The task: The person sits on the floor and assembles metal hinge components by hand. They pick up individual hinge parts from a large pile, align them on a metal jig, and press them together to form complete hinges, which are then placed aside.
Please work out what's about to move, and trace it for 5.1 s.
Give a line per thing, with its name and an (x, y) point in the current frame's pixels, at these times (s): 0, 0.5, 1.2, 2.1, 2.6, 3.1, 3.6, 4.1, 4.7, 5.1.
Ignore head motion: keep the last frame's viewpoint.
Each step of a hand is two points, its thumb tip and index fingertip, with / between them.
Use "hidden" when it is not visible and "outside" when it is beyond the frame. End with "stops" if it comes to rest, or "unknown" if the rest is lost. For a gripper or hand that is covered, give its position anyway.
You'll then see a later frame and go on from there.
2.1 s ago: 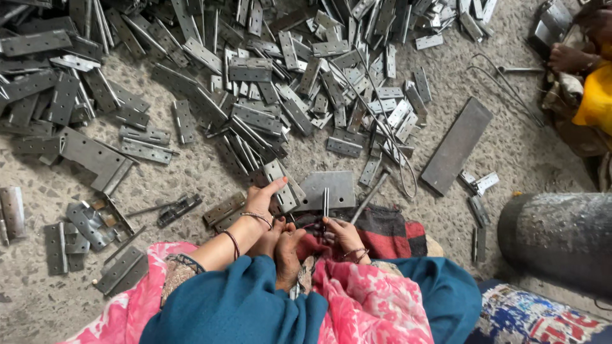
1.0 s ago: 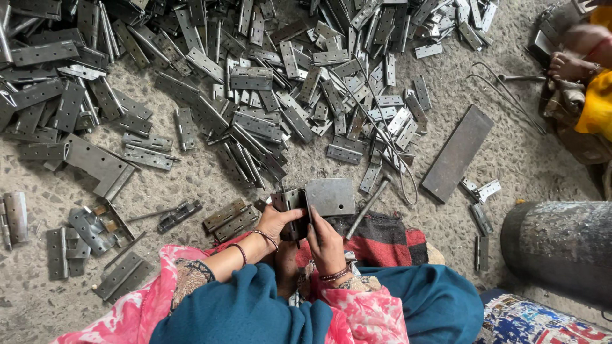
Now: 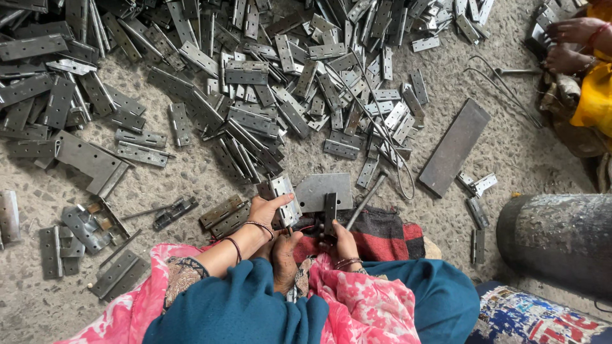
stack of steel hinges: (280, 201) (278, 197) (276, 197) (288, 211) (291, 213) (296, 204) (308, 194) (321, 189) stops
steel hinge: (330, 212) (365, 201) (331, 214) (307, 207) (316, 210) (339, 194) hidden hidden hidden hidden
metal rod hammer: (368, 198) (368, 198) (368, 198) (368, 198) (368, 198) (368, 198) (368, 198) (376, 190) (408, 165) (366, 176)
left hand: (289, 198)/(288, 193) (286, 194)/(285, 190) (287, 195)/(285, 190) (301, 211)/(298, 203) (298, 210)/(297, 200) (287, 191)/(295, 198) (319, 199)/(317, 188) (323, 205)/(321, 181) (321, 205)/(322, 182) (322, 205)/(325, 185)
right hand: (336, 223)/(326, 226) (359, 224)/(356, 206) (327, 227)/(324, 219) (307, 229)/(313, 214) (323, 224)/(328, 202) (342, 220)/(347, 203) (347, 216)/(352, 201) (345, 221)/(363, 201) (382, 218)/(393, 196) (353, 225)/(368, 202)

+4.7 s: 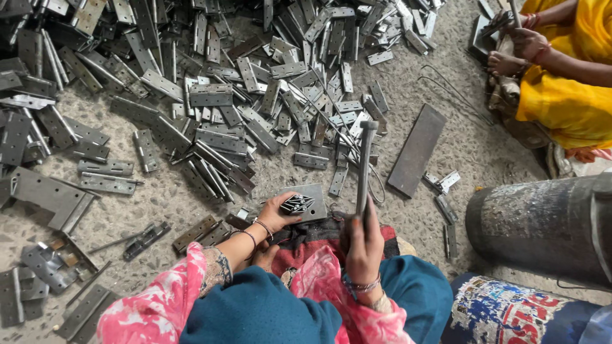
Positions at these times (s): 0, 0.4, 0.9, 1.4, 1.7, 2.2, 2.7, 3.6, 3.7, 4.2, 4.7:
stack of steel hinges: (296, 204) (295, 207) (296, 208) (293, 207) (309, 208) (433, 274) outside hidden hidden hidden hidden
metal rod hammer: (364, 170) (331, 184) (329, 194) (324, 190) stops
left hand: (299, 219)/(297, 195) (300, 219)/(300, 198) (300, 222)/(299, 201) (301, 217)/(299, 208) (316, 223)/(320, 212) unknown
right hand: (355, 224)/(364, 202) (329, 234)/(341, 210) (329, 232)/(337, 213) (322, 217)/(331, 201) (319, 214)/(326, 203) (377, 262)/(375, 240) outside/(606, 316) (435, 192)/(430, 177) (401, 183)/(397, 172) (324, 215)/(319, 207) (320, 215)/(316, 207)

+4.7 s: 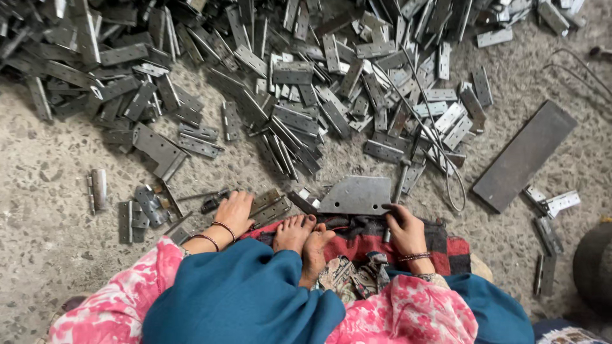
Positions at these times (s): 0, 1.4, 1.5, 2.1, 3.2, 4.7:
brownish steel hinge: (262, 202) (338, 201) (339, 203) (329, 195) (307, 157) (328, 193)
left hand: (250, 222)/(250, 200) (341, 199)/(335, 182) (340, 199)/(339, 184) (323, 184)/(325, 178) (298, 149)/(299, 144) (337, 192)/(333, 181)
right hand: (389, 216)/(387, 206) (339, 224)/(336, 218) (339, 225)/(336, 218) (346, 219)/(340, 214) (346, 204)/(348, 190) (343, 223)/(343, 213)

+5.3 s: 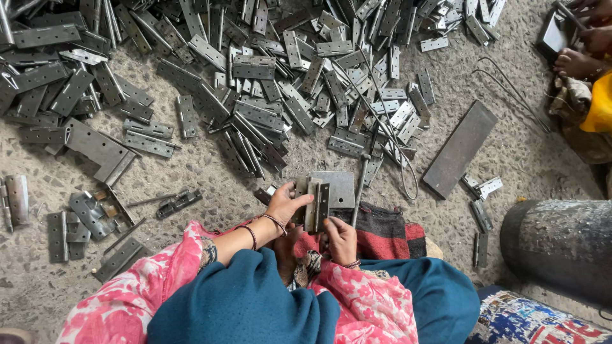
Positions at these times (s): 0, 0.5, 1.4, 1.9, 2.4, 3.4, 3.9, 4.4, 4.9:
looped wire hook: (385, 132) (385, 132) (378, 121) (307, 99) (291, 142) (323, 52) (317, 138) (351, 207) (370, 116)
brownish steel hinge: (304, 199) (304, 192) (284, 195) (287, 197) (274, 180) (282, 192) (277, 182) stops
dark steel hinge: (321, 205) (351, 182) hidden hidden hidden hidden hidden hidden hidden
left hand: (310, 197)/(308, 187) (292, 180)/(293, 180) (287, 193)/(289, 194) (289, 193)/(285, 194) (284, 188)/(280, 188) (284, 192)/(281, 191) (280, 184)/(276, 185) (282, 185)/(278, 183) (283, 189)/(281, 188)
right hand: (325, 221)/(318, 220) (338, 209)/(341, 199) (392, 176)/(402, 167) (332, 154)/(331, 125) (332, 203)/(321, 175) (347, 109)/(353, 86) (344, 198)/(350, 163) (376, 249)/(383, 220) (367, 176)/(377, 158)

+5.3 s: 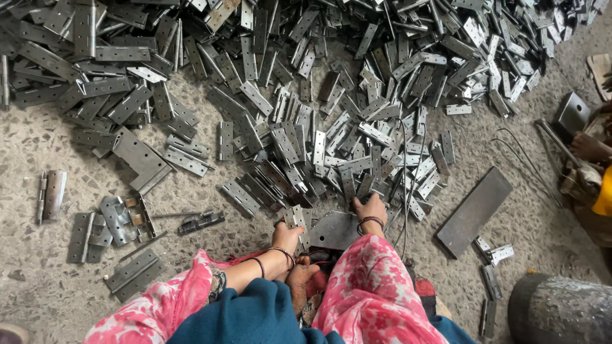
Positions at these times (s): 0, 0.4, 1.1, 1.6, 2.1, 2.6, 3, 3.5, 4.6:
brownish steel hinge: (297, 224) (303, 222) (311, 231) (315, 224) (307, 224) (306, 223) (302, 220) (309, 220) (314, 221)
dark steel hinge: (364, 187) (367, 200) (329, 233) (347, 227) hidden hidden hidden hidden hidden
steel hinge: hidden hidden (352, 184) (352, 184) (352, 184) (348, 190) (353, 188) (356, 244) (355, 220)
left hand: (302, 227)/(298, 225) (305, 225)/(302, 225) (327, 232)/(323, 231) (316, 218)/(310, 223) (313, 224)/(311, 225) (312, 227)/(310, 228) (310, 226)/(308, 225) (317, 223)/(315, 223) (315, 217)/(314, 221)
right hand: (355, 199)/(371, 199) (375, 214)/(366, 211) (338, 251)/(338, 245) (351, 243)/(352, 232) (351, 201)/(361, 188) (342, 199)/(355, 191) (346, 198)/(354, 195) (357, 240)/(354, 241) (358, 241)/(360, 227)

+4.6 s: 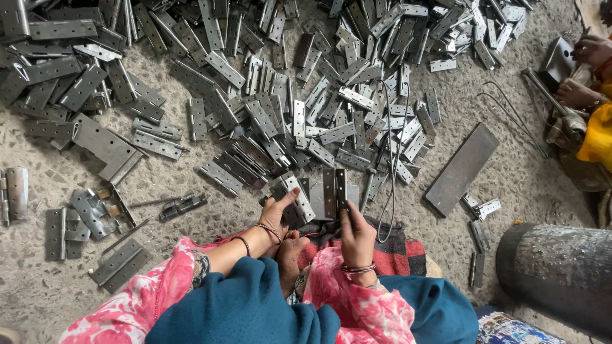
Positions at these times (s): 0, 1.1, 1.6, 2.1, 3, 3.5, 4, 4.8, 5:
steel hinge: hidden (335, 189) (341, 218) (334, 226) (372, 216) (350, 222) (317, 207) (323, 208) (331, 195)
left hand: (296, 192)/(296, 197) (293, 196)/(290, 196) (299, 198)/(295, 200) (298, 200)/(294, 198) (299, 199)/(295, 201) (299, 200)/(296, 203) (307, 207)/(305, 213) (305, 207)/(305, 204) (299, 197)/(302, 201)
right hand: (341, 214)/(343, 199) (333, 213)/(338, 201) (340, 227)/(341, 225) (335, 231)/(332, 229) (360, 239)/(351, 227) (340, 234)/(336, 229) (316, 230)/(319, 223) (338, 219)/(333, 214) (338, 219)/(340, 209)

